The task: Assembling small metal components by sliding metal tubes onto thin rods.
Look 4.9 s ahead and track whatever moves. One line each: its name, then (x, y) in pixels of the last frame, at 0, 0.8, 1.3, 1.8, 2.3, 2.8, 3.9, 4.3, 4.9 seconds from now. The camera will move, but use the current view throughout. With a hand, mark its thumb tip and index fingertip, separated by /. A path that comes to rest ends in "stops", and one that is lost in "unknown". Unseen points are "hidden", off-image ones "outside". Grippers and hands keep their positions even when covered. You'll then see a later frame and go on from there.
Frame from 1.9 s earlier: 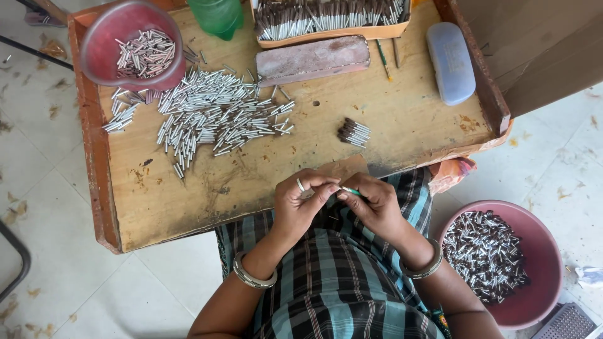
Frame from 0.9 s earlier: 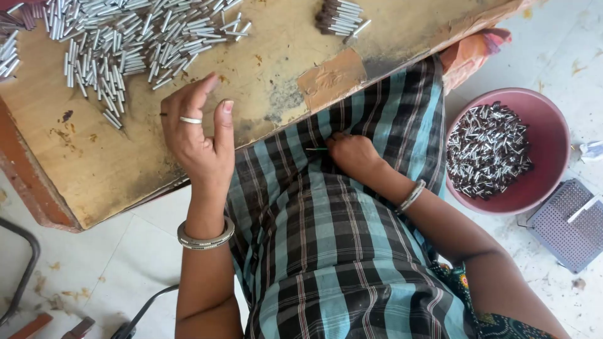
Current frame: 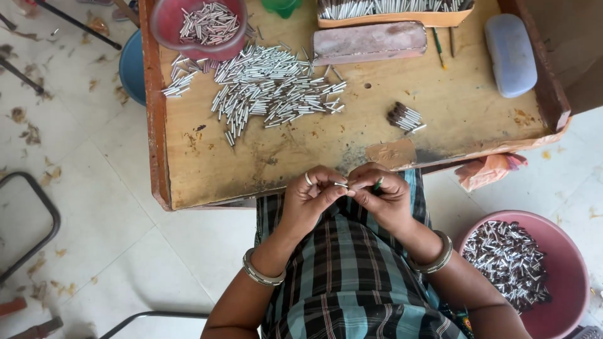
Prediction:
green-handled thin rod tool: (377, 186) (357, 172) (390, 190) (398, 141) (406, 124) (391, 119) (360, 163) (358, 168) (370, 176)
small metal tube with brown bristles: (342, 185) (335, 163) (363, 180) (377, 155) (390, 132) hidden hidden hidden hidden
small metal tube with brown bristles: hidden hidden hidden hidden hidden hidden (337, 152) (336, 157) (355, 169)
left hand: (340, 190)/(340, 182) (335, 162)/(334, 158) (366, 184)/(366, 183) (349, 143)/(347, 126) (306, 113)/(305, 106) (309, 103)/(302, 100) (334, 151)/(334, 148) (343, 163)/(337, 158) (354, 172)/(355, 167)
right hand: (352, 190)/(353, 186) (359, 177)/(361, 170) (371, 191)/(372, 187) (397, 153)/(400, 143) (412, 131)/(417, 125) (389, 131)/(400, 120) (364, 169)/(367, 161) (364, 174)/(364, 167) (356, 189)/(360, 174)

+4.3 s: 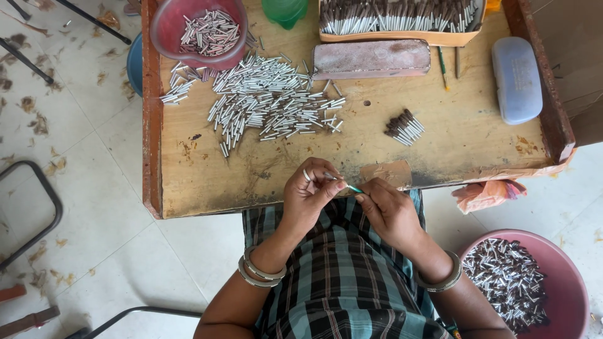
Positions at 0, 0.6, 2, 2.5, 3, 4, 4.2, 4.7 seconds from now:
green-handled thin rod tool: (354, 189) (367, 199) (357, 188) (372, 194) (371, 192) (357, 181) (355, 184) (368, 190)
small metal tube with brown bristles: (333, 177) (351, 191) hidden hidden hidden hidden hidden hidden
small metal tube with brown bristles: hidden hidden (333, 175) (338, 182) (349, 183) hidden hidden hidden
small metal tube with brown bristles: hidden hidden hidden hidden hidden (327, 165) (331, 171) (335, 179)
left hand: (340, 184)/(334, 178) (351, 193)/(352, 188) (333, 176)/(332, 171) (346, 187)/(335, 184) (351, 189)/(354, 180) (331, 168)/(323, 163) (332, 172)/(331, 168) (345, 187)/(337, 183)
right hand: (360, 196)/(361, 189) (351, 211)/(356, 196) (361, 195)/(362, 186) (361, 206)/(366, 197) (358, 197)/(362, 188) (359, 187)/(362, 179) (359, 191)/(362, 182) (358, 203)/(364, 190)

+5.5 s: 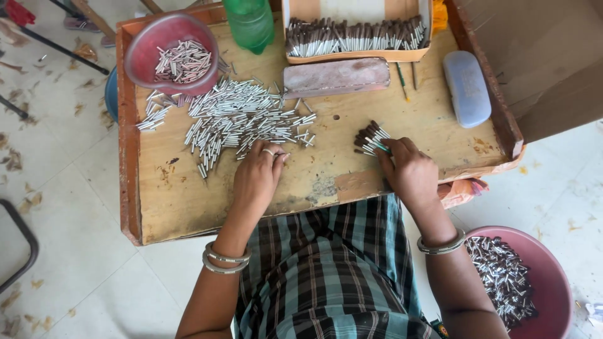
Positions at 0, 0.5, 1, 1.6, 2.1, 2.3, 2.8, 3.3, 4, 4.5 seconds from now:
green-handled thin rod tool: (383, 147) (338, 195) (336, 196) (358, 209) (369, 164) (381, 150) (350, 187) (335, 199) (356, 214) (371, 172)
small metal tube with brown bristles: (284, 154) (316, 187) (314, 185) (336, 201) hidden hidden hidden hidden hidden hidden
small metal tube with brown bristles: hidden hidden hidden hidden hidden hidden (310, 184) (313, 190) (334, 204) hidden
left hand: (285, 156)/(278, 155) (318, 188)/(315, 183) (314, 186)/(313, 182) (340, 208)/(338, 205) (263, 165)/(261, 161) (250, 166)/(243, 165) (314, 187)/(312, 178) (314, 191)/(312, 187) (335, 209)/(331, 206) (334, 209)/(312, 173)
right hand: (379, 150)/(387, 145) (327, 202)/(330, 189) (339, 202)/(340, 192) (341, 218)/(345, 207) (366, 168)/(370, 165) (372, 155)/(379, 147) (342, 193)/(342, 180) (340, 206)/(341, 197) (337, 220)/(342, 211) (370, 178)/(373, 172)

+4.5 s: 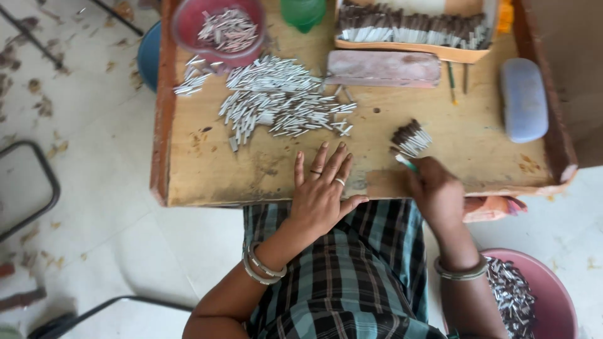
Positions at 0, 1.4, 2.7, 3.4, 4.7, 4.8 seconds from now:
green-handled thin rod tool: (410, 165) hidden (358, 175) (365, 187) (416, 154) (407, 158)
left hand: (365, 197)/(348, 156) (112, 167)/(109, 167) (340, 168)/(336, 160) (344, 174)/(345, 170) (313, 151)/(307, 147) (314, 144)/(308, 139)
right hand: (408, 170)/(412, 164) (292, 134)/(293, 110) (352, 178)/(349, 166) (369, 194)/(371, 186) (413, 157)/(422, 156) (403, 162)/(414, 158)

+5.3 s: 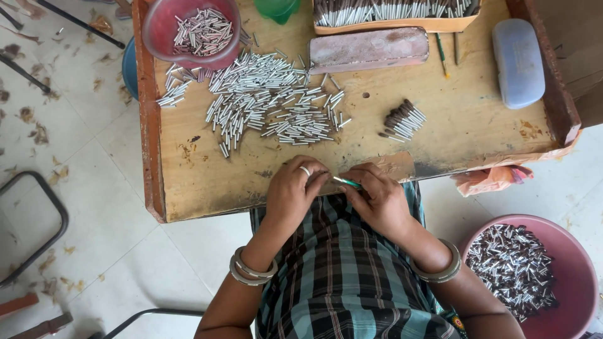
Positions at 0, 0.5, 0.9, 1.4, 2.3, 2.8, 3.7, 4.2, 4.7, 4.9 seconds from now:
green-handled thin rod tool: (351, 184) (347, 184) (359, 189) (357, 188) (346, 182) (348, 185) (399, 139) (354, 176) (374, 144) (368, 141)
small metal tube with brown bristles: hidden hidden hidden hidden hidden hidden hidden (326, 174) (289, 164) (288, 163)
left hand: (328, 175)/(325, 171) (323, 174)/(324, 169) (332, 181)/(323, 180) (337, 190)/(340, 183) (323, 170)/(319, 165) (335, 181)/(332, 175) (282, 150)/(279, 143) (332, 175)/(327, 170) (285, 166)/(290, 160) (287, 168)/(291, 150)
right hand: (345, 188)/(346, 176) (350, 192)/(353, 183) (354, 200)/(359, 191) (348, 191)/(351, 184) (344, 191)/(349, 177) (352, 193)/(353, 183) (398, 144)/(403, 142) (346, 177)/(341, 162) (387, 152)/(380, 136) (382, 148)/(384, 138)

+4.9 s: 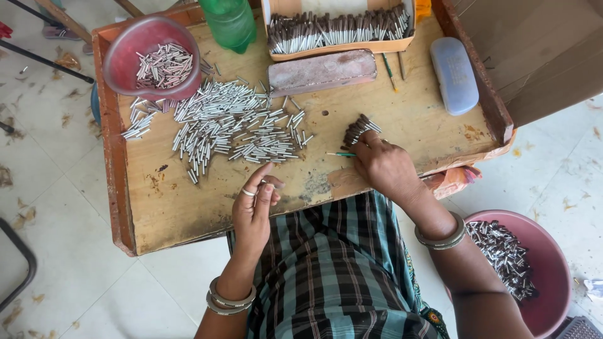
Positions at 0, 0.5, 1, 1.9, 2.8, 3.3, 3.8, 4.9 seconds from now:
green-handled thin rod tool: (343, 154) (341, 173) (324, 196) (329, 202) (356, 208) (354, 208) (369, 150) (332, 197)
small metal tube with brown bristles: (267, 183) (290, 188) (292, 183) (304, 194) (326, 208) (333, 205) hidden hidden
left hand: (266, 187)/(269, 170) (296, 191)/(288, 189) (295, 187)/(291, 182) (310, 198)/(307, 195) (329, 220)/(326, 201) (332, 213)/(333, 206) (258, 177)/(251, 174) (308, 188)/(308, 185)
right hand: (356, 160)/(357, 150) (340, 176)/(344, 165) (328, 205)/(330, 197) (332, 209)/(332, 202) (339, 216)/(339, 217) (337, 220)/(336, 209) (366, 154)/(373, 149) (337, 204)/(338, 195)

